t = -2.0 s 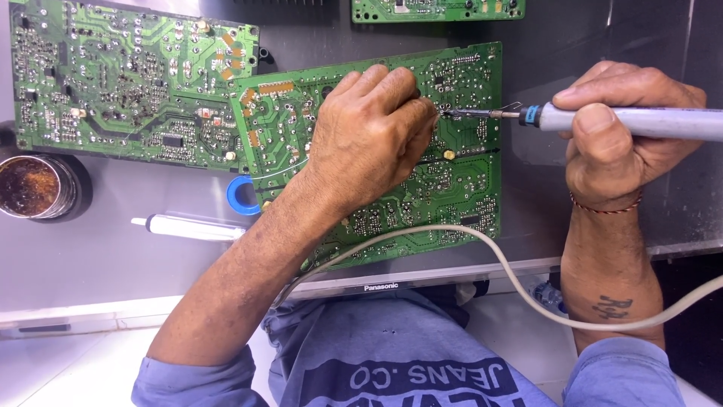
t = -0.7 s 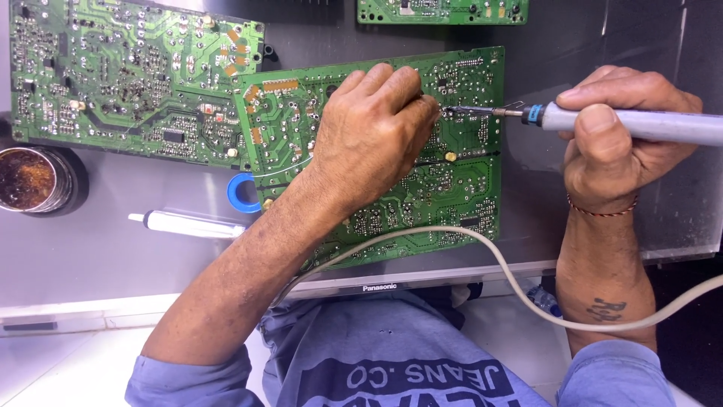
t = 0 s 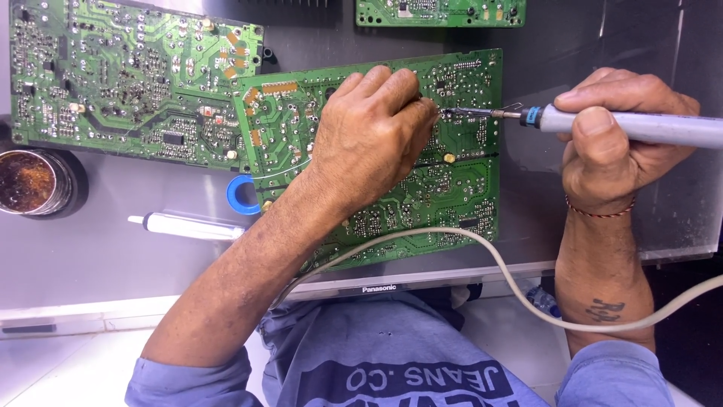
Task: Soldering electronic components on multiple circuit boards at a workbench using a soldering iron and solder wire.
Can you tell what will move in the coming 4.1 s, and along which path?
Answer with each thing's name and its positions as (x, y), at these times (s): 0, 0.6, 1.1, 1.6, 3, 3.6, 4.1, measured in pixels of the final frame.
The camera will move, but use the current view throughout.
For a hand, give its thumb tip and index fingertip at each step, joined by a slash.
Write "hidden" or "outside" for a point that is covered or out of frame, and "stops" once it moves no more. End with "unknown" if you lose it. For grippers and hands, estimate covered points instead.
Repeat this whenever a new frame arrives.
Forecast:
grey soldering iron: (599, 122) (599, 123) (642, 86) (619, 68) (621, 94) (627, 94) (621, 98)
solder wire from blue spool: (289, 170) (289, 169) (292, 169) (283, 184) (283, 169) stops
left hand: (436, 101)/(420, 115) (434, 100)/(418, 115) (438, 103)/(423, 104) (410, 87)/(413, 85) (430, 87)/(421, 87) (421, 97)/(419, 89) (426, 91)/(423, 88)
right hand: (583, 111)/(570, 102) (589, 113)/(577, 102) (687, 64)/(647, 73) (661, 55)/(612, 60) (601, 75)/(579, 79) (608, 77)/(586, 79) (599, 75)/(574, 80)

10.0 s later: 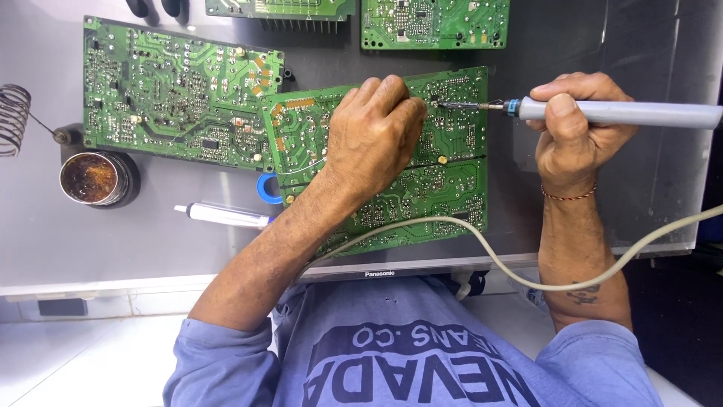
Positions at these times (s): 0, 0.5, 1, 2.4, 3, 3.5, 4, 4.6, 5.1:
solder wire from blue spool: (307, 166) (307, 168) (309, 166) (314, 165) (316, 165) (313, 167) (311, 166) (310, 166) (284, 175)
left hand: (418, 104)/(411, 114) (420, 103)/(413, 111) (420, 102)/(417, 107) (429, 107)/(425, 108) (430, 105)/(426, 108) (431, 109)/(427, 107) (430, 107)/(423, 108) (430, 105)/(423, 107) (397, 84)/(400, 78)

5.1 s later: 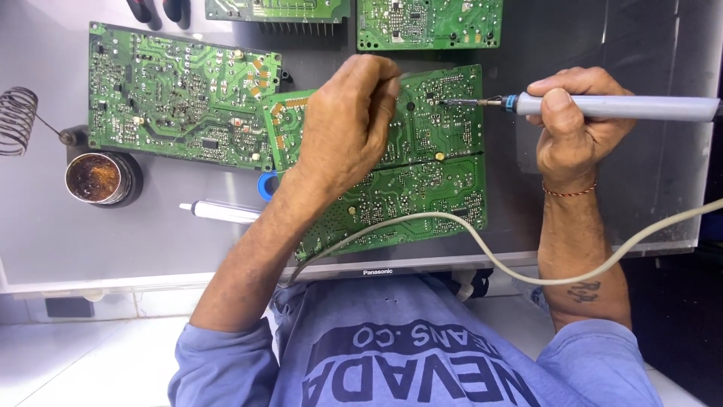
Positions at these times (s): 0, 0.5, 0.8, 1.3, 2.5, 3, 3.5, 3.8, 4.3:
grey soldering iron: (578, 106) (575, 106) (575, 107) (577, 107) (582, 107) (579, 107) (586, 95) (586, 88) (578, 77)
solder wire from blue spool: (281, 173) (301, 155) (304, 157) (305, 159) (307, 159) (308, 160) (298, 165) (295, 169) (293, 172)
left hand: (391, 84)/(394, 77) (418, 96)/(411, 97) (418, 96)/(410, 105) (411, 97)/(412, 103) (412, 104)/(413, 110) (425, 105)/(414, 111) (408, 94)/(404, 91) (403, 92)/(399, 94) (393, 96)/(392, 100)
right hand: (552, 91)/(537, 92) (552, 91)/(538, 93) (554, 90)/(540, 93) (556, 90)/(542, 92) (559, 89)/(544, 91) (555, 92)/(539, 92) (561, 82)/(545, 86) (567, 74)/(548, 82) (569, 63)/(546, 73)

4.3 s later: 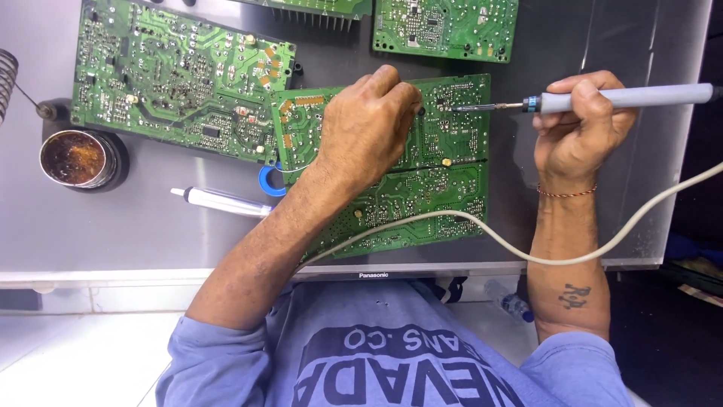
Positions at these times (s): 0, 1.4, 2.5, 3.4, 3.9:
grey soldering iron: (587, 99) (580, 98) (592, 102) (621, 104) (616, 104)
left hand: (410, 100)/(408, 103) (404, 110)/(403, 111) (430, 109)/(418, 111) (413, 87)/(403, 89) (411, 94)/(408, 92)
right hand: (582, 85)/(557, 93) (572, 85)/(549, 92) (584, 87)/(560, 94) (610, 86)/(587, 96) (602, 87)/(581, 94)

